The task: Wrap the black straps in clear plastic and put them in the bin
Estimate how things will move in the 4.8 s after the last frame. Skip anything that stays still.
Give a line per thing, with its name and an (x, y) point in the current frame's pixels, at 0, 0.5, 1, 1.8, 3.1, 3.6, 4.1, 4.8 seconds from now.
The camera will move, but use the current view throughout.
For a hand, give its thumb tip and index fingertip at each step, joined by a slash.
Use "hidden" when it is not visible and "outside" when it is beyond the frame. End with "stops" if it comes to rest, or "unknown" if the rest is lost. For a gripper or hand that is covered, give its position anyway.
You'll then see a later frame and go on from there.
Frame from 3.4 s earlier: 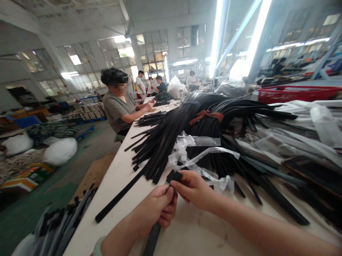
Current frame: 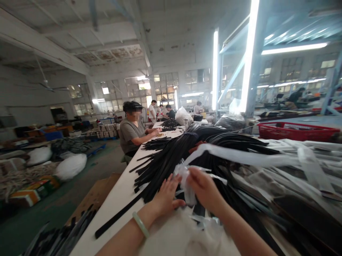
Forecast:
black strap: hidden hidden hidden hidden (179, 160) (185, 164) (182, 165) (175, 173)
clear plastic sleeve: (206, 149) (183, 238) (155, 248) (151, 233) (134, 245) (139, 237) (150, 234) (154, 242)
left hand: (183, 201)/(181, 178) outside/(152, 234) unknown
right hand: (191, 175)/(191, 180) outside (163, 231)/(166, 223) (166, 208)/(166, 199) (167, 195)/(161, 196) (167, 200)/(165, 203) (179, 172)/(181, 174) (166, 186)/(169, 189)

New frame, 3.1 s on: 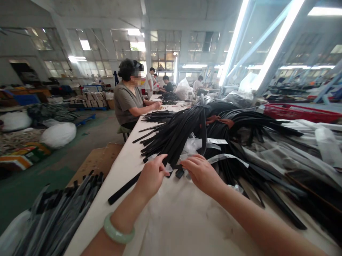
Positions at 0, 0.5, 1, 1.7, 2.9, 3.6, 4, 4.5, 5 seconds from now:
black strap: (203, 132) (206, 136) (203, 137) (197, 146) (197, 154) (194, 161) (195, 169) (187, 180) (184, 183)
clear plastic sleeve: (155, 213) (160, 206) (174, 204) (179, 211) (177, 208) (172, 208) (175, 217) (175, 213) (170, 211)
left hand: (165, 172)/(169, 156) (173, 174)/(176, 159) (187, 184)/(180, 163) (190, 183)/(184, 177) (194, 187)/(182, 167) (192, 180)/(178, 164) (194, 186)/(181, 166) (186, 174)/(189, 185) (189, 177)/(190, 190)
right hand: (187, 167)/(180, 168) (186, 171)/(184, 175) (200, 144)/(200, 147) (189, 158)/(189, 161) (189, 160)/(183, 168) (195, 151)/(188, 160) (197, 152)/(190, 157) (188, 162)/(185, 170) (198, 153)/(194, 161)

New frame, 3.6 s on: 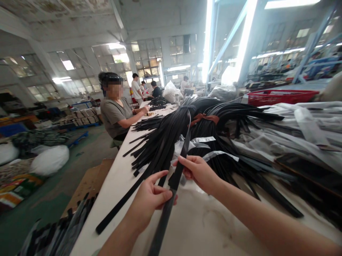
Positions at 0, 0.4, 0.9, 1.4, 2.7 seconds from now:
black strap: (180, 168) (181, 177) (174, 191) (169, 196) (158, 225)
clear plastic sleeve: (161, 228) (164, 238) (164, 233) (155, 234) (155, 234)
left hand: (177, 191)/(167, 173) (180, 198)/(170, 175) (171, 185)/(178, 196) (174, 188)/(177, 203) (173, 186)/(175, 199)
right hand: (177, 158)/(173, 168) (179, 160)/(175, 165) (171, 173)/(171, 181) (179, 160)/(178, 169) (175, 164)/(169, 174)

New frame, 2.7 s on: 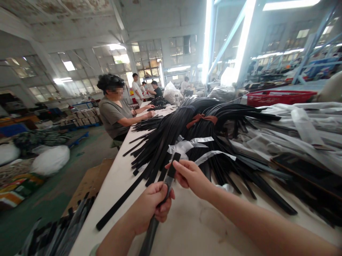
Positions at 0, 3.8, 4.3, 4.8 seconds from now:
black strap: (132, 188) (156, 187) (132, 205) (178, 121)
left hand: (170, 184)/(172, 197) (151, 208)/(148, 204) unknown
right hand: (172, 163)/(166, 173) (160, 224)/(151, 198) outside (221, 102)/(214, 95)

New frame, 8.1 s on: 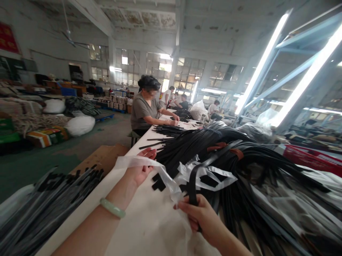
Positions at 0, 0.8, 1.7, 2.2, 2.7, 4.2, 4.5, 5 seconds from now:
black strap: (205, 162) (216, 159) (217, 156) (222, 160) (222, 161) (236, 168) (234, 168) (222, 167)
clear plastic sleeve: (166, 176) (187, 208) (175, 176) (175, 214) (168, 207) (165, 224) (164, 225) (161, 231)
left hand: (150, 157)/(150, 149) (160, 191)/(176, 166) (149, 146)/(154, 159) (189, 182)/(189, 215) (190, 186)/(181, 170) (188, 190)/(182, 176) (188, 188)/(181, 176) (196, 200)/(191, 185)
right hand: (178, 202)/(176, 211) (190, 187)/(188, 193) (198, 181)/(196, 181) (190, 189)/(191, 198) (187, 189)/(189, 201) (204, 178)/(197, 182) (204, 179)/(197, 183) (194, 186)/(191, 194)

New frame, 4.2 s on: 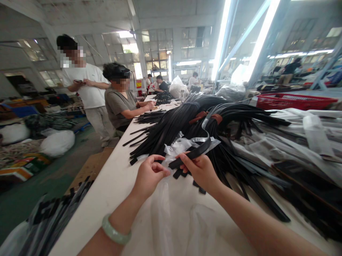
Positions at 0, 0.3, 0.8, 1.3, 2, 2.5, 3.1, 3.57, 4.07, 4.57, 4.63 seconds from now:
black strap: (207, 135) (206, 135) (196, 138) (184, 148) (189, 162) (172, 177) (171, 196) (158, 217) (153, 235) hidden hidden
clear plastic sleeve: (162, 206) (161, 207) (158, 214) (162, 222) (164, 211) (157, 224) (160, 226) (152, 232) (149, 242) hidden hidden
left hand: (171, 171)/(164, 160) (170, 169)/(163, 160) (177, 178)/(173, 165) (178, 175)/(171, 162) (179, 176)/(171, 162) (175, 171)/(167, 160) (177, 176)/(170, 162) (171, 169)/(165, 158) (173, 173)/(173, 176) unknown
right hand: (180, 155)/(177, 161) (180, 156)/(177, 162) (173, 166)/(174, 174) (173, 165)/(172, 173) (186, 150)/(182, 156) (177, 160)/(182, 171) (177, 166)/(175, 168) (172, 167)/(178, 180) (176, 162)/(181, 173) (169, 196)/(168, 195) (170, 191)/(170, 190)

